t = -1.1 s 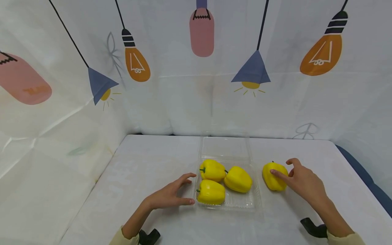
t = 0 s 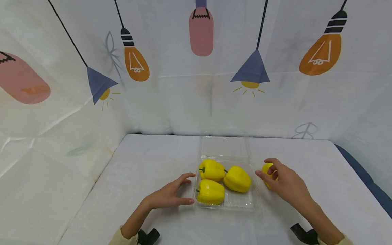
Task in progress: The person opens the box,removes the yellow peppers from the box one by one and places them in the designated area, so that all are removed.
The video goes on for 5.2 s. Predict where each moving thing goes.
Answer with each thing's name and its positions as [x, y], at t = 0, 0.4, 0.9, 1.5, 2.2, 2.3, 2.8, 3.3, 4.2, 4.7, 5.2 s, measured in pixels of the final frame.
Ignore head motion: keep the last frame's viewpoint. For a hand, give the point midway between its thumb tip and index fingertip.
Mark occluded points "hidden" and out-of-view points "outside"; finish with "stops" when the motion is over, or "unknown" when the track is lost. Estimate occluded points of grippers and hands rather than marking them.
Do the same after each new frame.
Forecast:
right hand: [263, 170] [255, 172] [244, 177] [232, 181] [221, 189] [219, 191] [213, 193] [210, 194] stops

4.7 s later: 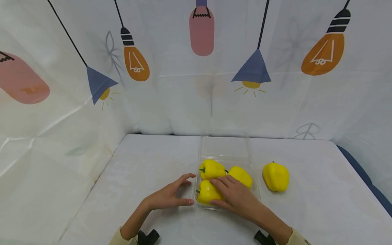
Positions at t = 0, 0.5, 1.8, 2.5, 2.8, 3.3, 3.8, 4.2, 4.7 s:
yellow bell pepper: [211, 193] [211, 193] [211, 191] [211, 191] [211, 191] [211, 192] [211, 191] [212, 190] [219, 186]
right hand: [210, 195] [210, 196] [210, 194] [211, 194] [210, 193] [211, 193] [213, 191] [214, 191] [221, 187]

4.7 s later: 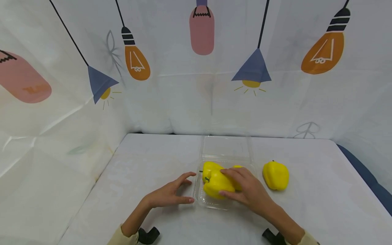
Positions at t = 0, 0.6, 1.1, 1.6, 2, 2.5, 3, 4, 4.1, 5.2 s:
yellow bell pepper: [219, 184] [231, 178] [244, 173] [258, 168] [270, 162] [282, 158] [297, 157] [305, 171] [305, 172] [301, 176]
right hand: [221, 185] [234, 180] [248, 176] [263, 170] [276, 165] [289, 159] [305, 156] [315, 169] [315, 170] [310, 172]

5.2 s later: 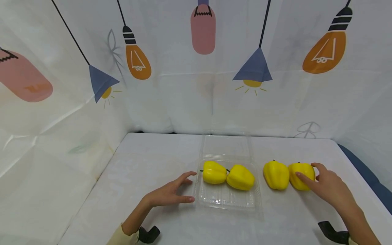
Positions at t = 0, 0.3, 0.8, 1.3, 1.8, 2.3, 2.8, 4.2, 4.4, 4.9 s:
right hand: [311, 172] [314, 172] [307, 167] [297, 166] [285, 166] [273, 164] [262, 167] [244, 175] [242, 176] [240, 177]

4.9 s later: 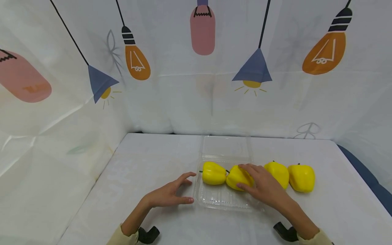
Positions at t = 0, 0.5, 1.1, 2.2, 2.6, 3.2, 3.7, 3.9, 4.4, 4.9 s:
yellow bell pepper: [240, 178] [240, 178] [241, 178] [242, 178] [243, 177] [244, 175] [246, 174] [248, 174] [255, 173] [262, 174]
right hand: [239, 178] [239, 179] [239, 179] [240, 179] [241, 177] [243, 175] [246, 174] [249, 174] [255, 174] [263, 175]

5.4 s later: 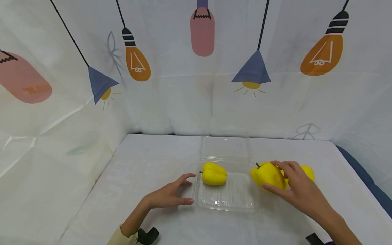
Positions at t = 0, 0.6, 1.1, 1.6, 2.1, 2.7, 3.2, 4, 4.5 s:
yellow bell pepper: [268, 177] [275, 181] [279, 185] [284, 191] [287, 194] [288, 202] [287, 206] stops
right hand: [269, 177] [277, 181] [282, 185] [286, 191] [288, 194] [290, 201] [289, 202] stops

